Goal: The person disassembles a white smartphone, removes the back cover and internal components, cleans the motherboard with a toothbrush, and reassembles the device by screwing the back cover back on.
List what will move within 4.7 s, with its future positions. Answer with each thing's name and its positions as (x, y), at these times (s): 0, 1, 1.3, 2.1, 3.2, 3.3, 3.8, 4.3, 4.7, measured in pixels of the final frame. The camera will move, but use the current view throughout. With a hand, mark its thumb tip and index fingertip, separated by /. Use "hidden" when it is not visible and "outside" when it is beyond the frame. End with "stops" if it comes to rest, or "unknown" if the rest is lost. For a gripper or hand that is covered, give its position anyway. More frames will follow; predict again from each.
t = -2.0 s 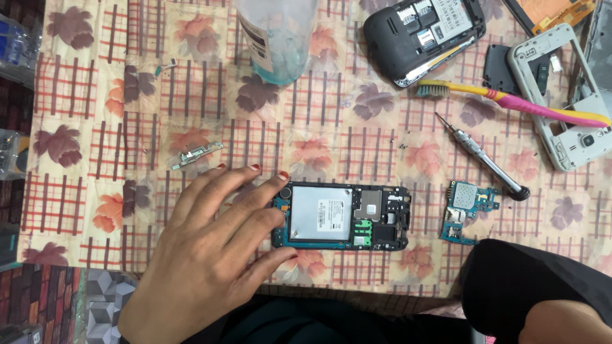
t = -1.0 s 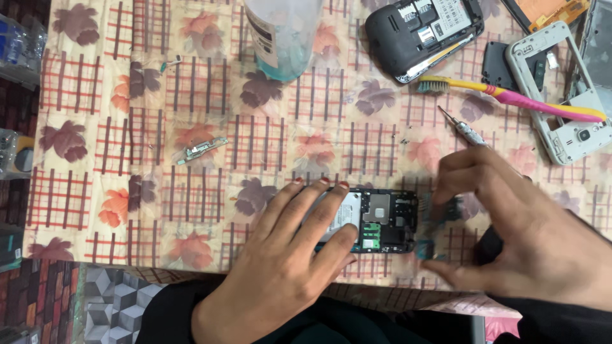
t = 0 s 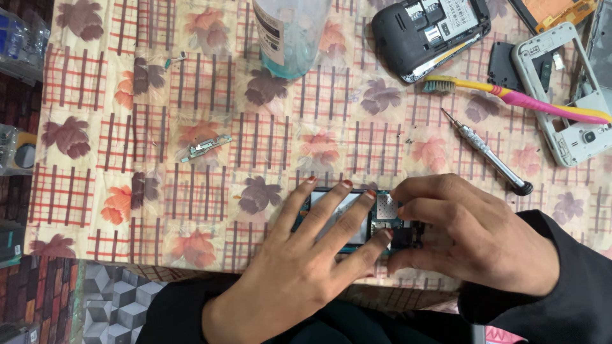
black smartphone chassis with silver battery bay: (356, 218) (360, 221) (362, 222) (364, 220) (355, 224) (355, 225) (356, 264) (365, 264) (372, 242)
blue phone motherboard: (390, 216) (397, 220) (401, 222) (402, 218) hidden hidden hidden hidden hidden
white phone back housing: (563, 95) (563, 95) (576, 96) hidden (358, 230) (357, 230) (359, 270) (367, 281) (389, 266)
left hand: (358, 262)/(376, 237) (375, 261)/(365, 246) (370, 259)/(363, 251) (316, 255)/(317, 201) (317, 273)/(308, 196) (314, 273)/(305, 203) (304, 279)/(310, 246) (335, 252)/(330, 248) (342, 244)/(338, 235)
right hand: (399, 270)/(407, 207) (432, 260)/(422, 196) (507, 143)/(536, 89) unknown

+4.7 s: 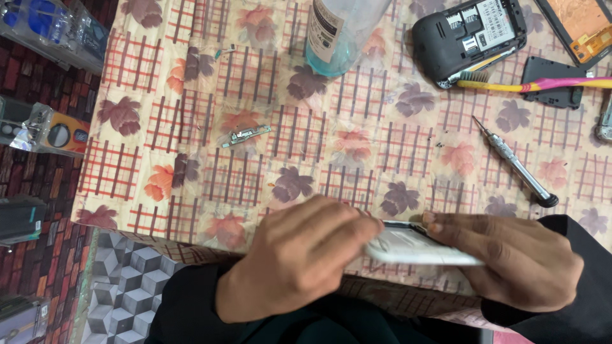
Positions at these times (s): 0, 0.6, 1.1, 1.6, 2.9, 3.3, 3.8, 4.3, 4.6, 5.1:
black smartphone chassis with silver battery bay: (404, 230) (412, 210) (403, 197) (391, 204) (387, 215) stops
white phone back housing: (426, 247) (418, 201) (408, 181) (417, 211) (396, 218) stops
silver precision screwdriver: (515, 162) (515, 162) (515, 162) (515, 162) (530, 145) (558, 159) (540, 173) (518, 186) (519, 187) (522, 207)
left hand: (372, 233)/(369, 224) (350, 213)/(343, 193) (350, 210)/(339, 174) (340, 221)/(344, 201) outside/(390, 329) (401, 328)/(411, 285) (392, 253)/(408, 225) (395, 259)/(417, 235) (395, 260)/(416, 236) (393, 260)/(412, 241)
right hand: (443, 239)/(443, 213) (472, 204)/(466, 191) (461, 212)/(458, 171) (458, 217)/(447, 194) (528, 149)/(524, 140) (540, 183)/(555, 160) (556, 188)/(526, 170) (491, 184)/(495, 171) (492, 187)/(496, 172) (503, 213)/(500, 185)

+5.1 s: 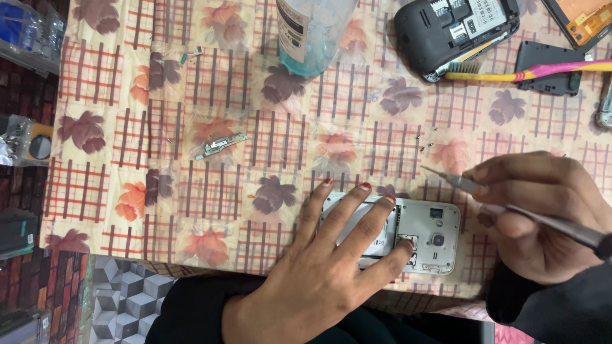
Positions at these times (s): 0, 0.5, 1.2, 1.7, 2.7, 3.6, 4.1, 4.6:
silver precision screwdriver: (520, 210) (508, 189) (512, 227) (501, 245) (504, 239) (507, 237) (484, 212) (467, 225)
right hand: (499, 221)/(496, 187) (479, 195)/(487, 172) (504, 250)/(495, 212) (490, 260)/(477, 223) (495, 261)/(480, 224) (479, 253)/(464, 223) (471, 239)/(466, 220) (465, 249)/(466, 236)

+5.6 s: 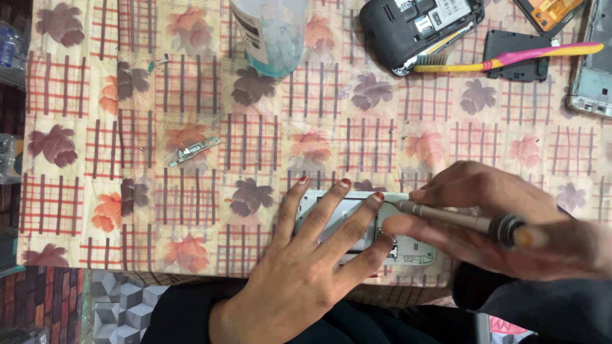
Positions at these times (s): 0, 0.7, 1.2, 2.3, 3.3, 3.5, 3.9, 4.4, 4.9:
black smartphone chassis with silver battery bay: (357, 225) (357, 225) (357, 225) (343, 211) (301, 191) stops
white phone back housing: (366, 227) (366, 227) (366, 227) (352, 214) (310, 192) stops
silver precision screwdriver: (454, 218) (435, 212) (440, 224) (491, 139) (498, 141) (494, 143) (503, 146) (495, 167) (480, 185)
left hand: (367, 267)/(387, 243) (373, 262)/(385, 236) (377, 262)/(382, 239) (364, 252)/(369, 216) (314, 234)/(337, 199) (316, 242)/(344, 203) (326, 238)/(351, 210) (332, 241)/(355, 212) (333, 241)/(357, 213)
right hand: (446, 243)/(426, 244) (457, 248)/(448, 235) (430, 241)/(423, 220) (469, 146)/(570, 115) (481, 156)/outside (482, 154)/outside (460, 167)/(533, 137) (499, 220)/(460, 165) (521, 178)/(442, 188)

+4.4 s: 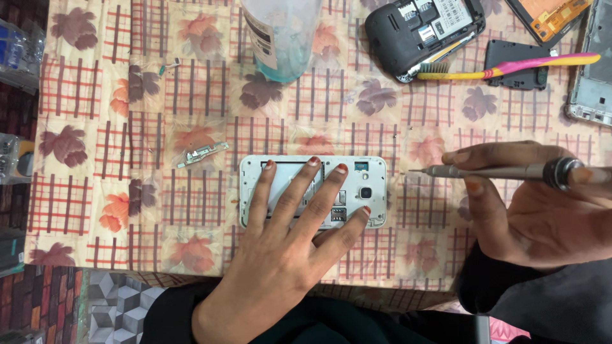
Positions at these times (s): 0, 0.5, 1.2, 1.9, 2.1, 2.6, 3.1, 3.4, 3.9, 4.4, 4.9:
silver precision screwdriver: (494, 172) (480, 190) (480, 185) (483, 178) (489, 183) (489, 188) (488, 188) (488, 186) (469, 184) (463, 175) (492, 172)
right hand: (499, 223)/(460, 170) (519, 182)/(443, 193) (515, 181)/(440, 189) (524, 178)/(455, 183) (479, 220)/(453, 185) (474, 221)/(468, 193) (476, 218)/(471, 191) (487, 213)/(457, 191) (445, 195)/(466, 150) (452, 189)/(516, 152) (469, 182)/(571, 168)

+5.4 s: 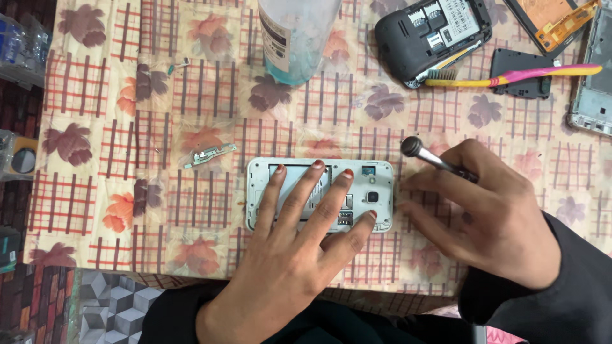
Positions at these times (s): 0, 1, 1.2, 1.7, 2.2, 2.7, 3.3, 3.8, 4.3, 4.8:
silver precision screwdriver: (449, 167) (402, 201) (401, 206) (394, 204) (406, 200) (470, 191) (469, 229) (451, 229) (456, 264) (453, 250)
left hand: (347, 243)/(366, 217) (356, 268)/(351, 242) (356, 265)/(353, 240) (359, 265)/(352, 242) (360, 265)/(353, 241) (364, 266)/(359, 238) (366, 265)/(356, 245) (348, 260)/(350, 234) (321, 248)/(338, 209) (327, 240)/(340, 208)
right hand: (419, 202)/(412, 173) (421, 234)/(388, 207) (421, 238)/(388, 210) (413, 240)/(386, 208) (416, 226)/(391, 208) (457, 223)/(433, 212) (439, 244)/(424, 224) (430, 256)/(418, 245) (429, 266)/(430, 230) (450, 267)/(427, 250)

